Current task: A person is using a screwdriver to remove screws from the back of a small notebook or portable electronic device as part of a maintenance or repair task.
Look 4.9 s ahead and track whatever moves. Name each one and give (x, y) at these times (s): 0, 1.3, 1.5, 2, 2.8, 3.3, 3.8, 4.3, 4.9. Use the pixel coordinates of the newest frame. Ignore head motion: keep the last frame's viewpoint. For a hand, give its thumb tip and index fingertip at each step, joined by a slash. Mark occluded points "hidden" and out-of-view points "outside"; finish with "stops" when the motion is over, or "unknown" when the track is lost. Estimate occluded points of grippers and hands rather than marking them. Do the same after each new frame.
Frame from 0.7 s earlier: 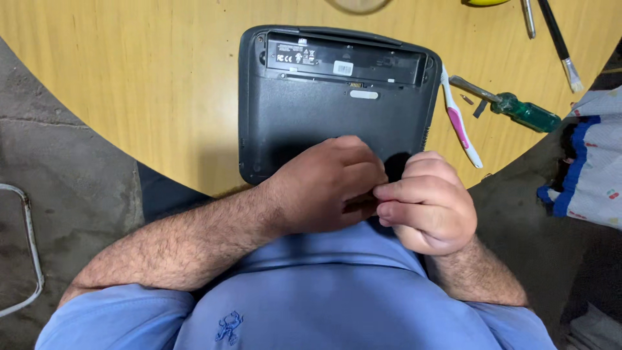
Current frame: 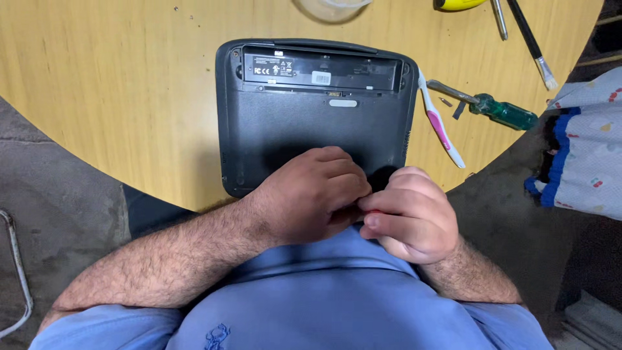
small dark gray netbook: (315, 122) (315, 122) (315, 122) (315, 122) (315, 122) (319, 115) (316, 120) (288, 92) (250, 135)
small orange-handled screwdriver: (374, 211) hidden hidden (369, 212) (373, 218) (456, 195) (447, 185) (392, 210) (364, 223)
left hand: (369, 203)/(363, 203) (366, 214)/(356, 213) (365, 213)/(353, 212) (362, 210)/(363, 207) (338, 190)/(367, 178) (330, 205)/(354, 134) (339, 209)/(363, 116) (334, 268)/(270, 102) (260, 238)/(241, 177)
right hand: (358, 230)/(363, 222) (359, 247)/(364, 230) (358, 243)/(360, 221) (380, 229)/(375, 213) (379, 235)/(380, 225) (442, 174)/(440, 180) (437, 164)/(426, 154) (367, 212)/(365, 186) (331, 245)/(340, 188)

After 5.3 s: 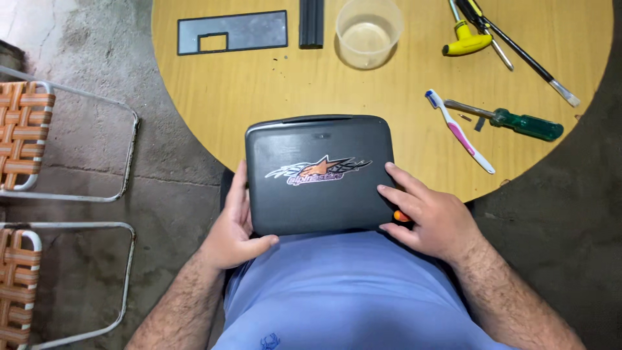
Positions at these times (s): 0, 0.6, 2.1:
small dark gray netbook: (321, 175) (340, 180) (344, 141)
small orange-handled screwdriver: (400, 216) (430, 215) (441, 90)
left hand: (278, 238)/(239, 162) (289, 240)/(263, 156) (289, 236)/(271, 156)
right hand: (387, 224)/(380, 187) (412, 231)/(408, 186) (447, 57)/(447, 92)

